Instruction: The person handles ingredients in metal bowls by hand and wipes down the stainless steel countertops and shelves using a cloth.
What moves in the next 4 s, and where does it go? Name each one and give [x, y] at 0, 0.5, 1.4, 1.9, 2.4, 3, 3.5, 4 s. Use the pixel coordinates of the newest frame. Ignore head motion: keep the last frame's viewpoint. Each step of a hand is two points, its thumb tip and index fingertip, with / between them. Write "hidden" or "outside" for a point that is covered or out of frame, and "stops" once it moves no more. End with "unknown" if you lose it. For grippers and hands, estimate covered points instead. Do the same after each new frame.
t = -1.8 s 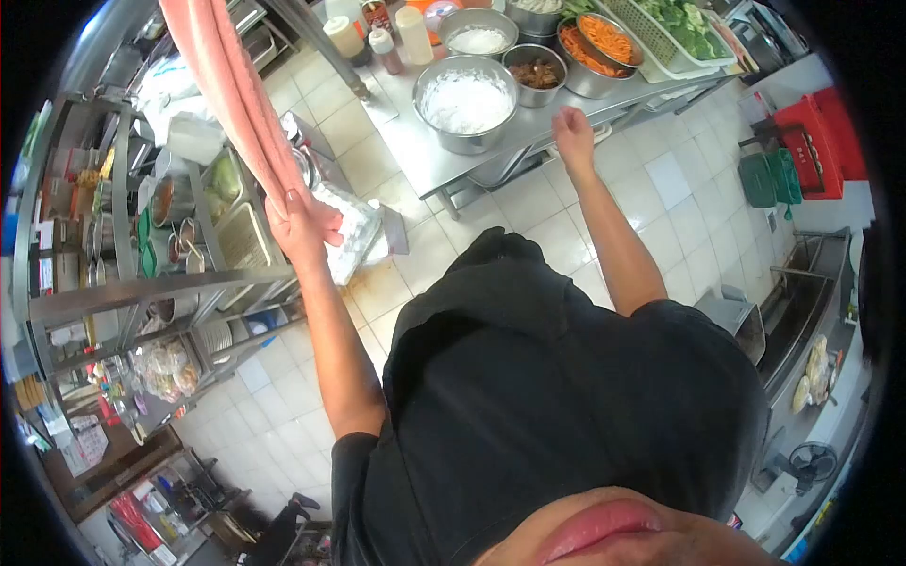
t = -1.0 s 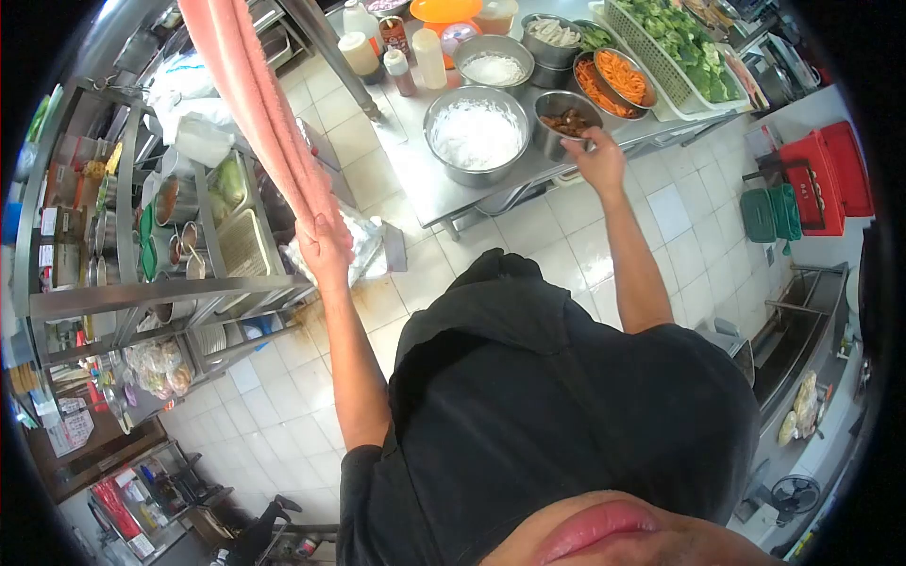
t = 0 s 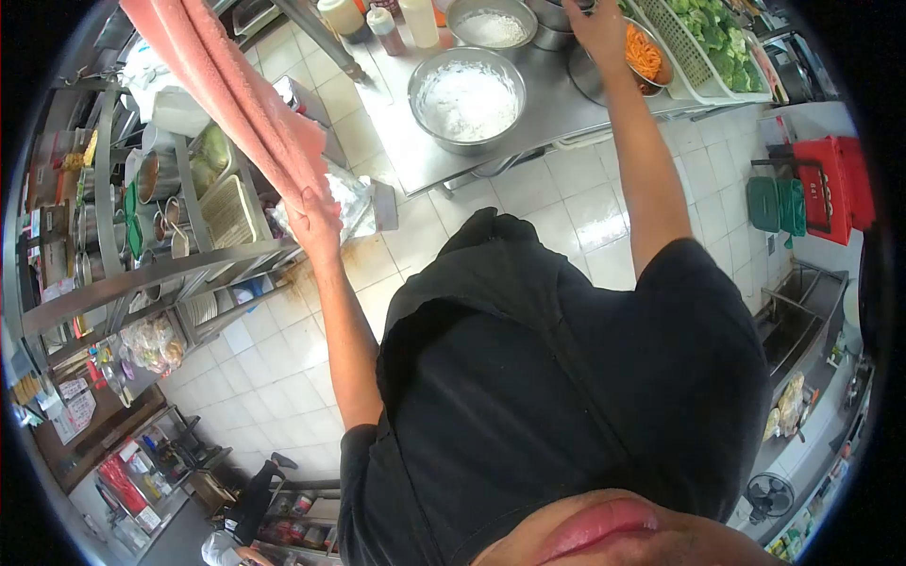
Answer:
pink towel: [238, 99] [287, 19] stops
metal bowl of brown pieces: [556, 7] hidden hidden hidden hidden outside stops
large metal bowl of white powder: [467, 99] [467, 99] [467, 99] [467, 99] [481, 103] [548, 86] stops
left hand: [307, 190]/[308, 182] [372, 242]/[373, 241] [410, 295]/[413, 293] [461, 288]/[460, 289] [460, 278]/[459, 278] [466, 274]/[463, 275] [463, 299]/[459, 299] [438, 335]/[439, 334]
right hand: [568, 4]/outside [522, 143]/[522, 149] [528, 113]/[534, 103] [549, 159]/[551, 145] [537, 144]/[541, 125] [586, 134]/[593, 113] [552, 117]/[552, 78] [388, 57]/[419, 39]

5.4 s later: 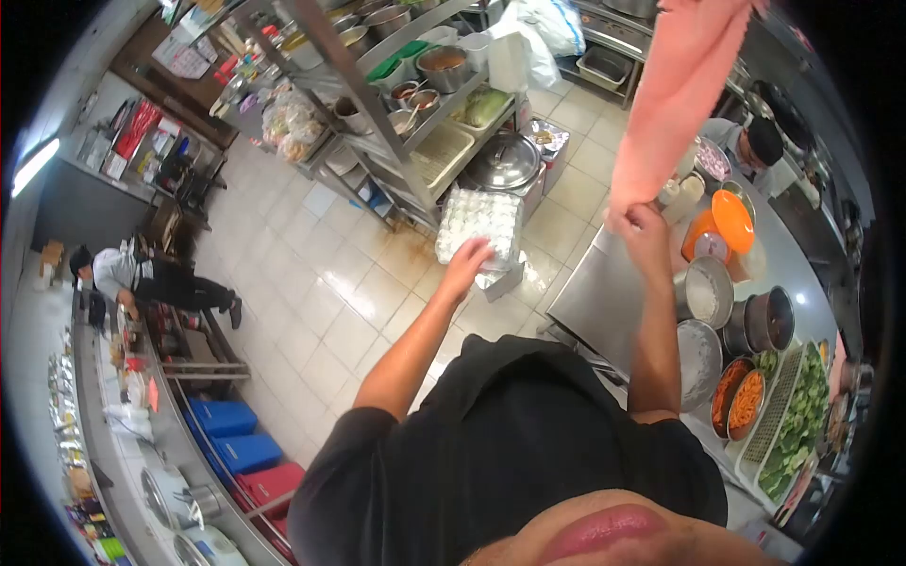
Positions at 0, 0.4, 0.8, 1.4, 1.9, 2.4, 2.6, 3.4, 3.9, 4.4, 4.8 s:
pink towel: [677, 92] [668, 150] [678, 118] [651, 162] [623, 187] [604, 150] [654, 148] stops
left hand: [487, 249]/[490, 242] [622, 199]/[659, 206] [613, 214]/[657, 224] [584, 226]/[608, 220] [545, 215]/[554, 178] [450, 224]/[491, 215] [439, 282]/[446, 280] [372, 282]/[373, 284] [378, 259]/[380, 262] [363, 215]/[365, 216] [355, 264]/[357, 265]
right hand: [616, 218]/[624, 214] [826, 213]/[820, 151] [739, 198]/[693, 121] [625, 321]/[635, 294] [606, 253]/[585, 223] [532, 245]/[515, 214] [543, 271]/[551, 263] [433, 101]/[436, 90] [435, 88]/[436, 88] [403, 82]/[406, 80] [406, 65]/[410, 65]

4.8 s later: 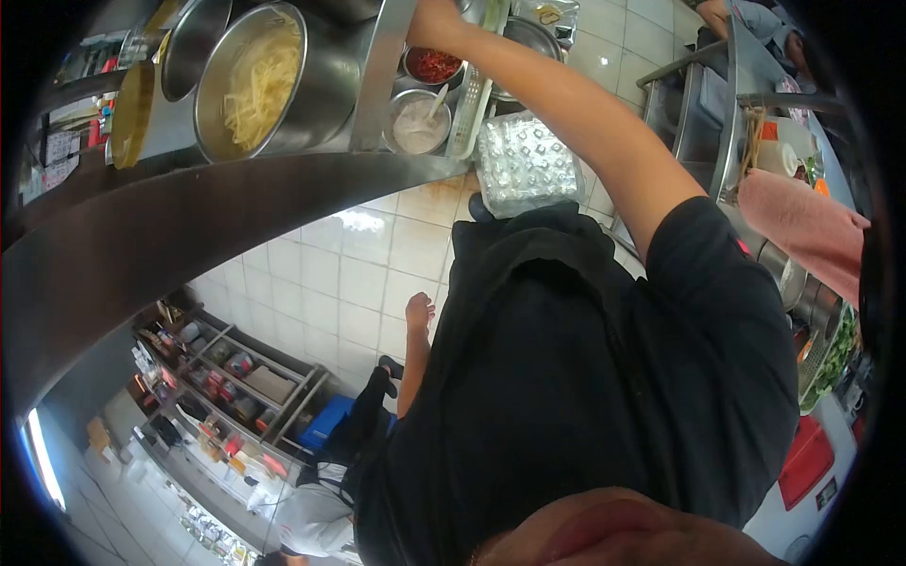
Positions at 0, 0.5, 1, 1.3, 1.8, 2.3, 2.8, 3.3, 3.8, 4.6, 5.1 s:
small metal cup of orange-red sauce: [405, 58] [416, 61] [421, 27] [429, 50] [481, 27] [739, 270] [769, 257] stops
small metal cup of chopped red chili: [433, 64] [433, 64] [433, 64] [429, 67] [469, 43] [725, 262] [754, 248] stops
white plastic spoon: hidden hidden hidden [442, 30] [516, 14] [751, 283] hidden hidden hidden hidden hidden
left hand: [427, 295]/[427, 291] [415, 265]/[413, 260] [432, 290]/[432, 284] [419, 263]/[418, 258] [433, 264]/[432, 258] [452, 215]/[451, 207] [460, 206]/[459, 203] [436, 266]/[437, 264] [445, 288]/[442, 286] [436, 271]/[438, 269] [430, 271]/[431, 267]
right hand: [388, 21]/[394, 14] [399, 44]/[406, 36] [412, 11]/[423, 9] [453, 37]/[458, 38] [523, 24]/[522, 21] [742, 288]/[736, 287] [702, 231]/[696, 228] unknown

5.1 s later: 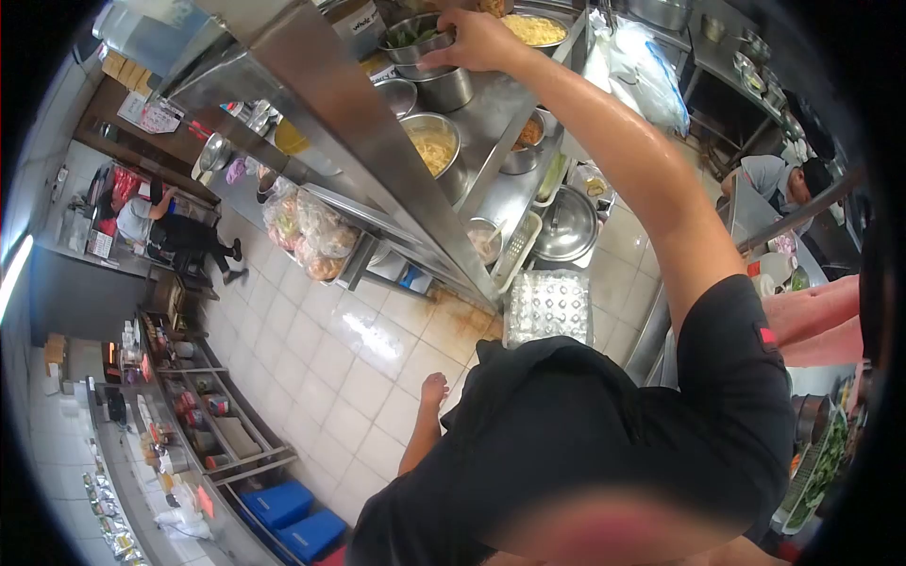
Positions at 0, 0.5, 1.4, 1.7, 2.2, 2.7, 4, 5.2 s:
metal bowl of green pea pods: [418, 37] [443, 26] [394, 49] [520, 89] [726, 240] [717, 436] [707, 520] [731, 467]
metal bowl of red pepper pieces: [425, 59] [449, 47] [393, 76] [508, 111] [698, 230] [704, 425] [699, 505] [710, 452]
metal bowl of dark red ingredients: [443, 86] [453, 65] [376, 111] [498, 139] [678, 226] [696, 419] [695, 493] [701, 448]
metal bowl with dark interior: [396, 98] [396, 98] [377, 134] [485, 156] [653, 221] [685, 411] [688, 480] [691, 442]
metal bowl of pale yellow strips: [432, 149] [432, 149] [432, 149] [432, 149] [456, 146] hidden [656, 413] [680, 428]
left hand: [444, 377]/[445, 374] [431, 373]/[433, 370] [304, 244]/[316, 237] [350, 161]/[362, 161] [380, 152]/[376, 148] [286, 161]/[287, 161] [642, 410]/[640, 407] [667, 430]/[665, 427]
right hand: [428, 47]/[446, 20] [477, 17]/[473, 14] [409, 31]/[399, 50] outside/[449, 10] [737, 262]/[724, 244] [720, 459]/[719, 446] [702, 534]/[702, 523] [666, 444]/[689, 430]

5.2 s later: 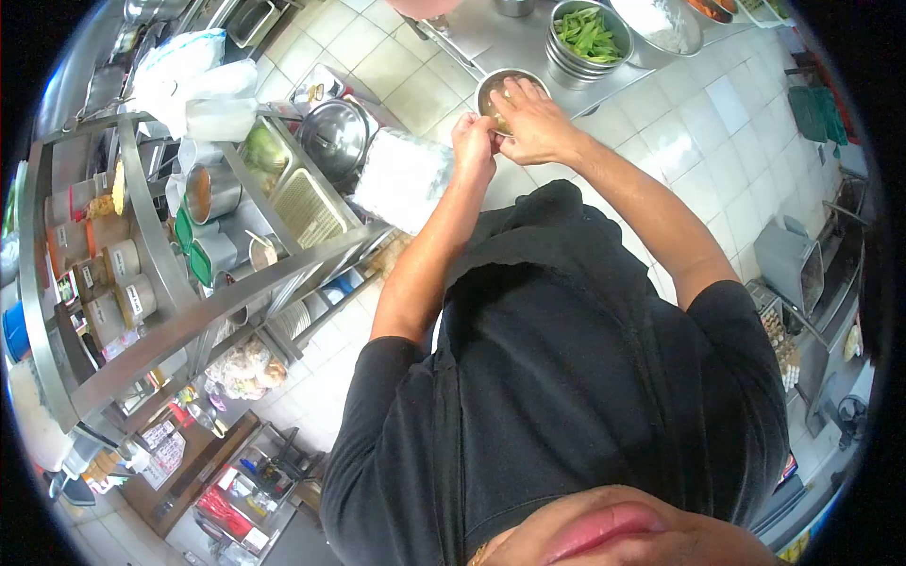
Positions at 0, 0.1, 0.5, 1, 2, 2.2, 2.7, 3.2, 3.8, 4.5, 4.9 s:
metal bowl of pale yellow strips: [510, 99] [512, 100] [516, 93] [516, 94] [419, 127] [401, 127] [392, 94] [393, 92] [389, 91] [394, 105] [446, 98]
left hand: [493, 120]/[487, 122] [497, 121]/[493, 123] [498, 115]/[498, 114] [498, 110]/[495, 100] [411, 147]/[406, 141] [390, 141]/[375, 139] [388, 111]/[358, 106] [402, 106]/[360, 88] [407, 108]/[361, 86] [384, 120]/[378, 118] [424, 115]/[428, 112]
right hand: [507, 128]/[503, 90] [509, 132]/[502, 89] [516, 123]/[508, 86] [519, 134]/[510, 102] [421, 168]/[406, 129] [395, 165]/[386, 128] [379, 129]/[381, 103] [387, 113]/[389, 96] [385, 110]/[385, 93] [390, 123]/[384, 104] [450, 76]/[444, 68]

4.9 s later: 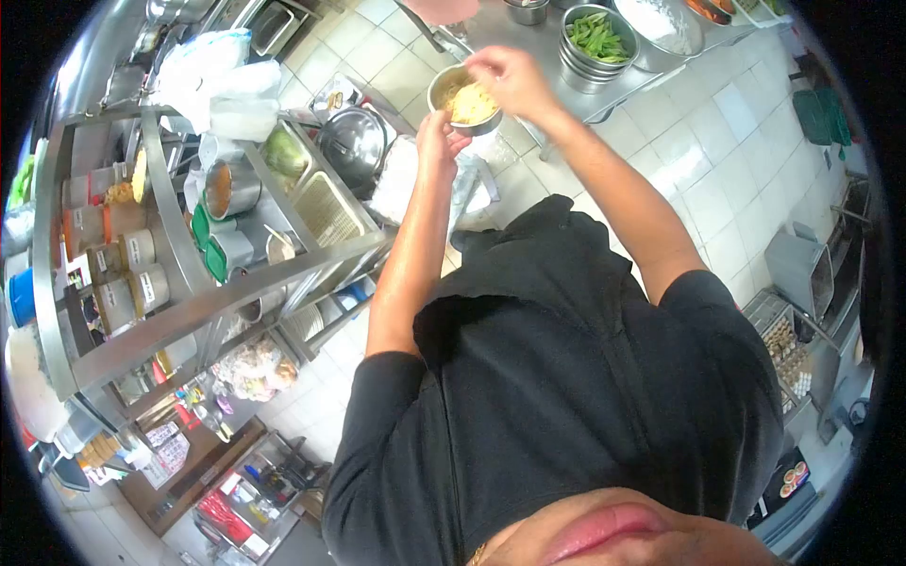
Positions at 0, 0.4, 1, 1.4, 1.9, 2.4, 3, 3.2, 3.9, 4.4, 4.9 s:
metal bowl of green pea pods: [599, 37] [599, 37] [653, 67] [661, 14] [560, 17] outside stops
metal bowl of red pepper pieces: [592, 62] [609, 71] [634, 84] [633, 31] [559, 45] [576, 17] [576, 17] [576, 17] [576, 17] hidden hidden
metal bowl of dark red ingredients: [587, 72] [601, 79] [620, 89] [617, 37] [561, 56] [576, 30] [576, 30] [576, 30] [576, 30] hidden hidden
metal bowl with dark interior: [583, 83] [592, 87] [604, 92] [597, 43] [561, 65] [576, 41] [576, 41] [576, 41] [576, 41] hidden hidden
metal bowl of pale yellow strips: [466, 99] [517, 88] [524, 87] [555, 65] [559, 75] [573, 55] [582, 56] [582, 56] [582, 56] hidden hidden
left hand: [446, 112]/[449, 111] [501, 100]/[500, 98] [523, 97]/[520, 93] [544, 76]/[538, 76] [534, 61]/[533, 62] [558, 53]/[547, 46] [618, 176]/[617, 169] [612, 182]/[609, 176] [682, 142]/[678, 139] [696, 98]/[695, 100] [739, 78]/[736, 81]
right hand: [472, 71]/[466, 65] [589, 42]/[595, 26] [682, 84]/[669, 81] [693, 26]/[672, 27] [595, 6]/[598, 28] [667, 278]/[670, 285] [684, 282]/[683, 288] [744, 261]/[739, 259] [785, 206]/[791, 201] [761, 252]/[760, 254] [799, 189]/[798, 192]

